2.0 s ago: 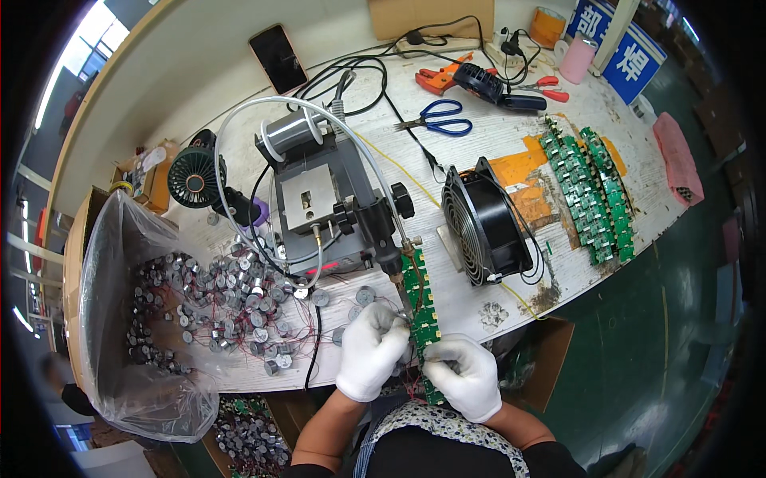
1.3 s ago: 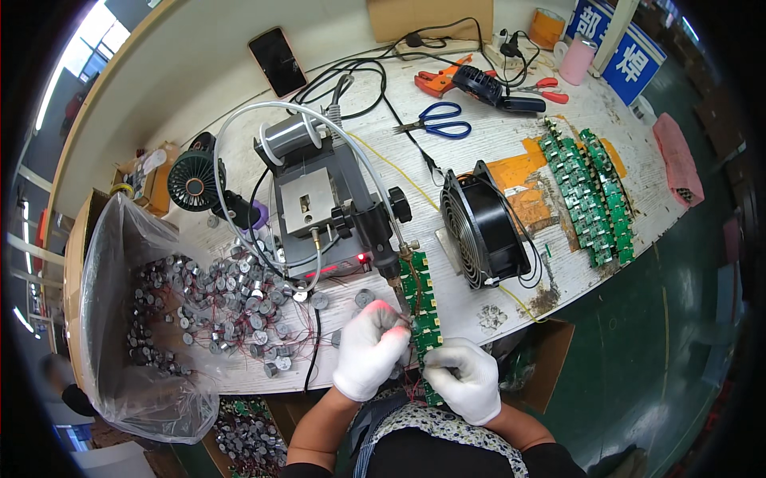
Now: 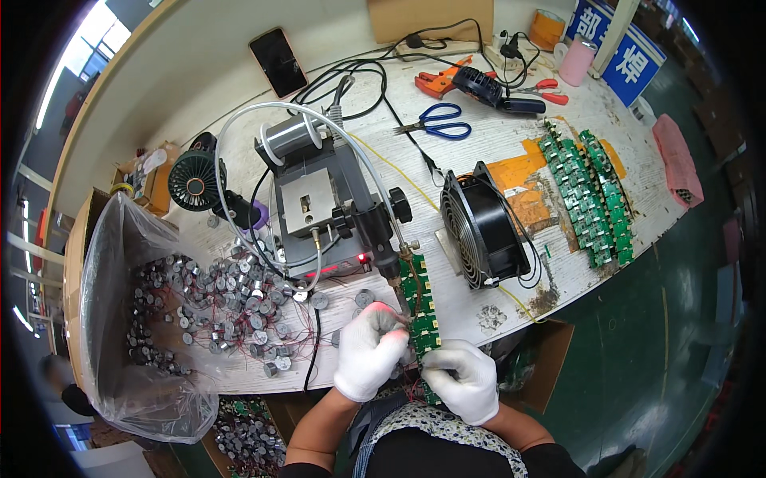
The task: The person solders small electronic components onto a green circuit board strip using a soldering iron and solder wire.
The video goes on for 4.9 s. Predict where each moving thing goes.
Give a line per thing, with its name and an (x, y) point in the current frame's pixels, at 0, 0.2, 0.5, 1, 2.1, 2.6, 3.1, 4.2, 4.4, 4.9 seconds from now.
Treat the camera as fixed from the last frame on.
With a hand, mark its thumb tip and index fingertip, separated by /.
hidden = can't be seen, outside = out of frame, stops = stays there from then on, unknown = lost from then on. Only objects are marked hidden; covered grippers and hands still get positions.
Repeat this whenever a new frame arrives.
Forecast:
green circuit board strip: (424, 324) (424, 324) (423, 325) (422, 325) (442, 330) (437, 334) (434, 336) (421, 339) stops
small round silver motor with wires: (365, 299) (365, 299) (365, 299) (365, 299) (365, 299) (365, 299) (365, 299) (374, 299) (380, 302) (387, 303)
left hand: (402, 331)/(400, 331) (402, 330)/(401, 331) (400, 331)/(399, 332) (402, 328)/(400, 325) (420, 338)/(418, 335) (296, 336)/(288, 332) (315, 320)/(312, 312) (399, 336)/(392, 329) (398, 333)/(392, 326) (400, 329)/(395, 324)
right hand: (428, 370)/(430, 358) (428, 369)/(430, 358) (428, 371)/(429, 358) (426, 366)/(425, 354) (442, 356)/(459, 302) (439, 351)/(448, 309) (436, 352)/(442, 315) (428, 361)/(430, 333) stops

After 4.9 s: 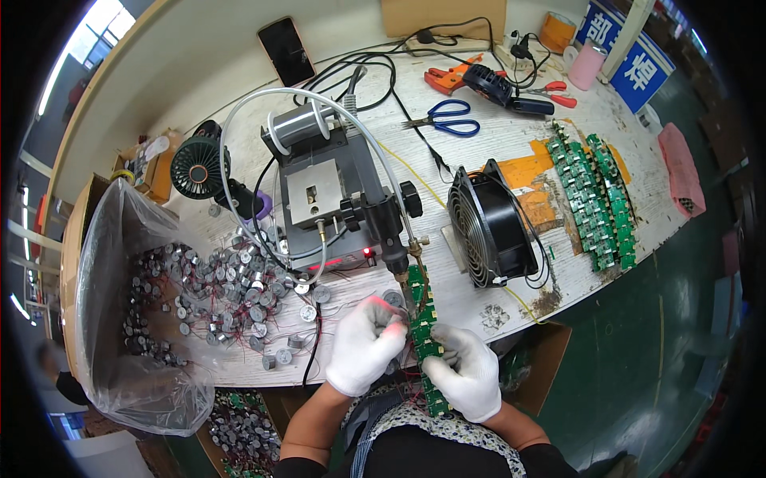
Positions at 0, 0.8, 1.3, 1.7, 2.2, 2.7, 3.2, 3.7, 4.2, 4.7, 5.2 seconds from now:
green circuit board strip: (424, 336) (426, 334) (427, 339) (427, 340) (430, 339) (428, 338) (429, 339) (427, 341) (439, 328) stops
left hand: (402, 326)/(397, 321) (405, 324)/(398, 318) (406, 327)/(396, 324) (403, 328)/(393, 327) (407, 327)/(395, 326) (405, 326)/(395, 323) (402, 327)/(398, 320) (399, 330)/(398, 324) (311, 322)/(305, 316) (351, 319)/(348, 306) (326, 316)/(321, 310)
right hand: (428, 363)/(434, 333) (429, 360)/(436, 330) (429, 366)/(434, 337) (428, 368)/(436, 341) (431, 367)/(441, 342) (431, 366)/(437, 340) (435, 360)/(437, 334) (435, 367)/(436, 336) (447, 347)/(447, 328) stops

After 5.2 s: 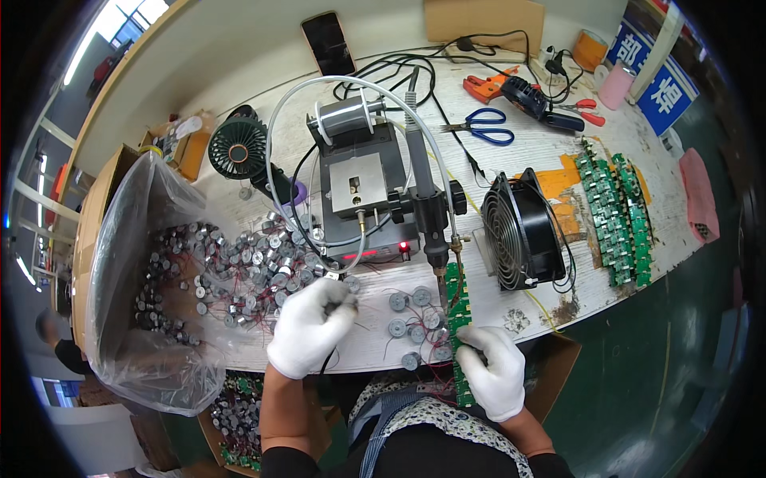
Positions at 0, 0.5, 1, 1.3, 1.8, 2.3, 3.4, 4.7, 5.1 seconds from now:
green circuit board strip: (460, 330) (452, 333) (448, 334) (448, 334) (447, 344) (452, 347) stops
left hand: (352, 307)/(348, 301) (402, 328)/(400, 318) (414, 335)/(409, 325) (428, 338)/(423, 331) (402, 322)/(398, 318) (423, 323)/(419, 320) (427, 321)/(422, 321) (427, 325)/(423, 328) (425, 325)/(423, 328)
right hand: (466, 351)/(468, 334) (457, 353)/(457, 335) (454, 358)/(456, 339) (454, 356)/(454, 336) (453, 368)/(454, 347) (456, 372)/(460, 353) stops

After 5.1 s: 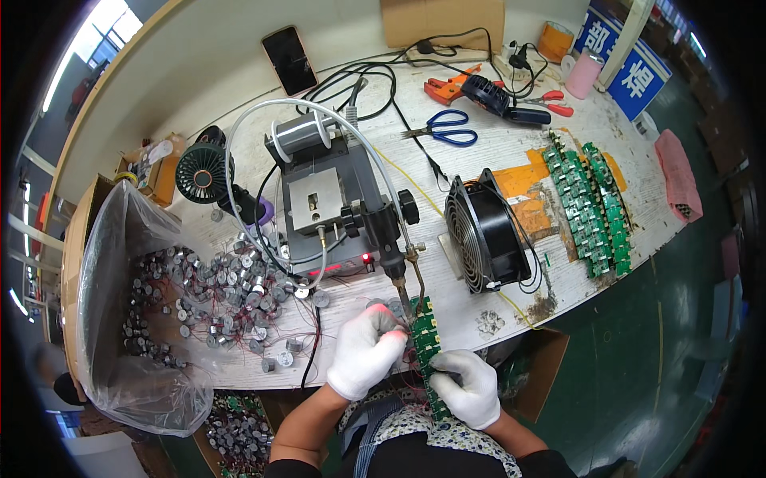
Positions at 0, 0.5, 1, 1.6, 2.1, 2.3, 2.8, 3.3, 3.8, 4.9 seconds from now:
green circuit board strip: (427, 356) (433, 353) (442, 346) (446, 342) (439, 342) (438, 342) (432, 346) (427, 352) stops
small round silver motor with wires: hidden hidden hidden (294, 346) (339, 332) (351, 335) (384, 341) (401, 359) (403, 353) hidden
left hand: (399, 333)/(397, 336) (399, 333)/(396, 335) (367, 319)/(369, 312) (382, 350)/(376, 331) (347, 338)/(332, 316) (353, 325)/(343, 311) (393, 355)/(384, 332) (398, 365)/(391, 355) (400, 363)/(399, 351) (353, 339)/(354, 328)
right hand: (435, 378)/(438, 360) (443, 372)/(446, 355) (442, 351)/(456, 311) (454, 340)/(454, 316) (446, 343)/(441, 334) (443, 342)/(437, 331) (434, 348)/(426, 339) (420, 354)/(420, 341) (420, 355)/(424, 346) (425, 353)/(425, 347)

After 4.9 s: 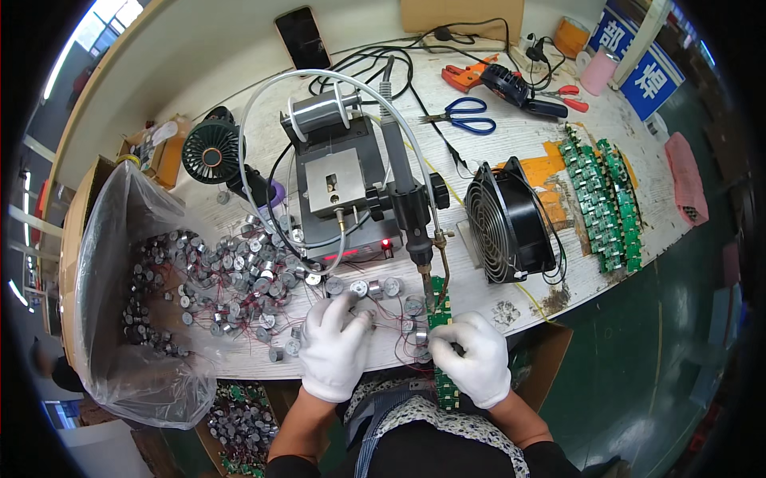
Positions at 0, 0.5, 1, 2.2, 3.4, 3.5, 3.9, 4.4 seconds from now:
green circuit board strip: (442, 341) (438, 339) (440, 339) (447, 338) (437, 364) (436, 364) (437, 358) (437, 355)
left hand: (365, 327)/(367, 316) (392, 339)/(395, 329) (399, 355)/(414, 336) (410, 341)/(405, 333) (414, 325)/(408, 323) (415, 325)/(409, 321) (418, 321)/(412, 313) (418, 317)/(416, 309)
right hand: (440, 343)/(440, 337) (430, 354)/(435, 334) (436, 347)/(436, 336) (445, 347)/(444, 331) (435, 379)/(432, 366) (436, 378)/(433, 365) (436, 374)/(434, 361) (438, 372)/(437, 360)

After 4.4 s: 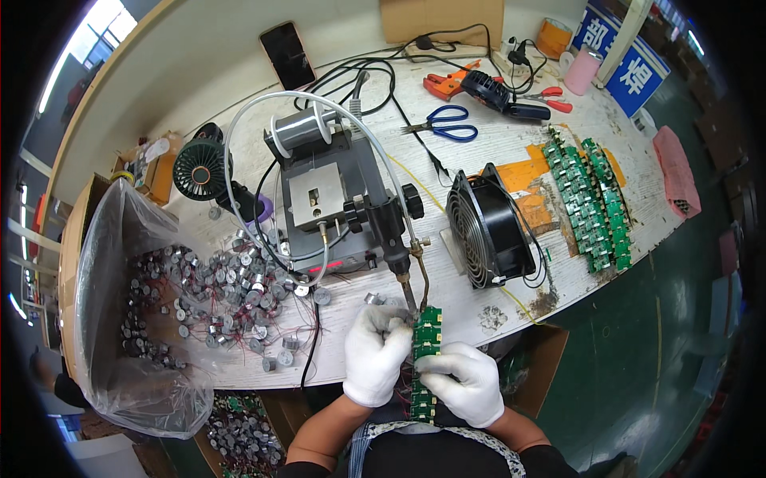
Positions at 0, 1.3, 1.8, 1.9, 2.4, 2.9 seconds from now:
left hand: (405, 325)/(402, 317) (400, 334)/(395, 331) (403, 330)/(397, 328) (404, 331)/(398, 328) (401, 331)/(394, 329) (397, 342)/(391, 341)

